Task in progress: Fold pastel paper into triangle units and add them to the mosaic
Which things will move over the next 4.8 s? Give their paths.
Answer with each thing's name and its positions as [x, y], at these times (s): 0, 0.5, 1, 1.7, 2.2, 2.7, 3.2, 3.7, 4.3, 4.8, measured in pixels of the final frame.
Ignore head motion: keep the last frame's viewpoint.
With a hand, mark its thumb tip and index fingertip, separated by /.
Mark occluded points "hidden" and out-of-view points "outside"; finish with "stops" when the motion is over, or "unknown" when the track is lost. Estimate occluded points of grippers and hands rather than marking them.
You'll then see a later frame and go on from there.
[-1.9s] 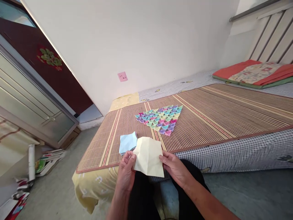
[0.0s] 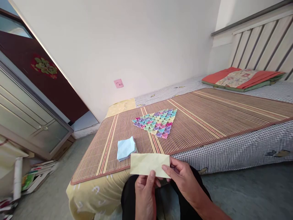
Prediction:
pale yellow paper sheet: [150, 164] [151, 167] [154, 171] [158, 167] [150, 159] [154, 166] [151, 163] [154, 166] [149, 172] [151, 169]
left hand: [153, 169]/[154, 175] [149, 168]/[149, 176] [155, 174]/[157, 166] [147, 168]/[149, 167] [150, 172]/[157, 165] [150, 177]/[150, 167] [146, 169]/[146, 166] [146, 171]/[136, 161] [151, 172]/[148, 169] [148, 168]/[151, 169]
right hand: [160, 166]/[158, 166] [170, 155]/[164, 165] [161, 169]/[164, 177] [168, 160]/[173, 168] [163, 168]/[163, 171] [169, 174]/[170, 177] [169, 164]/[170, 168] [163, 166]/[164, 160] [161, 167]/[160, 159] [162, 167]/[164, 165]

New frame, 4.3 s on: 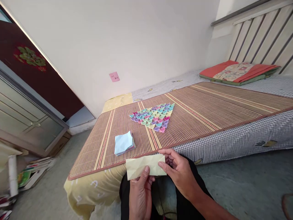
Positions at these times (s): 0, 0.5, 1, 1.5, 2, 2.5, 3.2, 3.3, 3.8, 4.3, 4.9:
pale yellow paper sheet: [146, 166] [149, 163] [146, 162] [145, 158] [149, 159] [159, 186] [150, 164] [151, 165] [150, 169] [158, 180] [158, 181]
left hand: [149, 166]/[145, 163] [145, 163]/[149, 163] [146, 162]/[146, 156] [150, 167]/[149, 162] [151, 167]/[150, 166] [154, 172]/[156, 176] [149, 168]/[149, 166] [151, 169]/[151, 165] [149, 170]/[151, 171] [155, 179]/[158, 179] [156, 180]/[159, 186]
right hand: [158, 161]/[158, 153] [160, 161]/[161, 159] [164, 166]/[158, 169] [159, 166]/[162, 173] [155, 163]/[155, 166] [159, 167]/[160, 174] [161, 165]/[163, 170] [162, 164]/[164, 171] [166, 159]/[168, 166] [151, 169]/[155, 175] [150, 175]/[156, 179]

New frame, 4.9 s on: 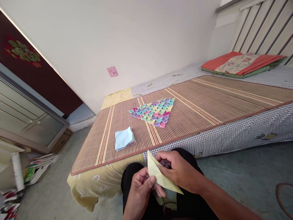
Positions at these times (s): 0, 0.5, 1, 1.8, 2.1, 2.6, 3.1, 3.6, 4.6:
pale yellow paper sheet: [159, 174] [152, 169] [154, 165] [156, 161] [157, 159] [155, 163] [154, 166] [153, 167] [152, 169]
left hand: [156, 174]/[159, 179] [151, 165]/[145, 153] [150, 165]/[151, 155] [155, 168]/[153, 159] [157, 170]/[155, 156] [153, 169]/[154, 157] [155, 172]/[153, 160] [149, 163]/[150, 160] [148, 163]/[151, 164]
right hand: [151, 169]/[156, 173] [158, 165]/[150, 164] [161, 158]/[153, 161] [157, 153]/[159, 157] [157, 152]/[157, 154] [157, 150]/[154, 158] [158, 151]/[152, 158] [159, 171]/[152, 161] [157, 170]/[154, 165]

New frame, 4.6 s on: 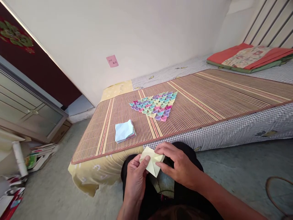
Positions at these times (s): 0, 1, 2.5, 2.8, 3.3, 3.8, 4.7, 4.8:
left hand: [150, 155]/[152, 156] [155, 159]/[155, 163] [154, 160]/[152, 166] [153, 160]/[150, 165] [150, 157]/[145, 162] stops
right hand: [157, 163]/[155, 157] [159, 157]/[164, 166] [159, 158]/[165, 168] [158, 158]/[164, 166] [157, 155]/[162, 164] [158, 153]/[165, 161] [158, 153]/[162, 157] [155, 154]/[157, 155]

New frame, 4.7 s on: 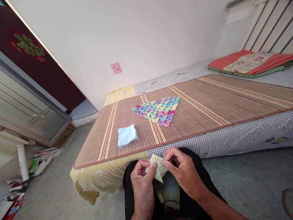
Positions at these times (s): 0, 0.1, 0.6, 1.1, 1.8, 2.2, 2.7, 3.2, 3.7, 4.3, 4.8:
pale yellow paper sheet: [157, 167] [158, 167] [162, 174] [160, 170] [162, 163] [158, 159] [159, 159] [167, 162] [167, 165] [161, 156] [160, 154]
left hand: [155, 162]/[151, 167] [156, 162]/[151, 168] [158, 162]/[156, 163] [153, 163]/[152, 166] [152, 161]/[152, 168] [151, 161]/[149, 165] [151, 161]/[149, 165] [160, 161]/[158, 164] [159, 163]/[159, 172] [158, 161]/[156, 168] [164, 163]/[164, 165]
right hand: [162, 159]/[166, 163] [159, 160]/[161, 161] [160, 160]/[163, 169] [162, 157]/[161, 163] [165, 154]/[160, 155] [158, 167]/[158, 154] [161, 167]/[156, 165] [161, 161]/[164, 160] [161, 160]/[163, 159] [171, 136]/[164, 140] [158, 157]/[159, 158]

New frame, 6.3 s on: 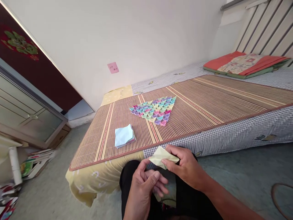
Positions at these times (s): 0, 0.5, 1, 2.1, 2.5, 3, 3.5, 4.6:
pale yellow paper sheet: [163, 157] [160, 161] [159, 159] [156, 161] [156, 162] [161, 164] [162, 167] [159, 162]
left hand: [161, 168]/[155, 161] [160, 164]/[160, 167] [161, 163]/[158, 166] [156, 162]/[153, 169] [155, 162]/[151, 164] [159, 161]/[163, 166] [162, 161]/[163, 169] [157, 161]/[156, 170]
right hand: [163, 159]/[170, 164] [161, 165]/[168, 170] [163, 159]/[167, 168] [161, 160]/[168, 170] [161, 160]/[168, 169] [163, 161]/[171, 168] [161, 165]/[168, 167] [158, 165]/[169, 175]

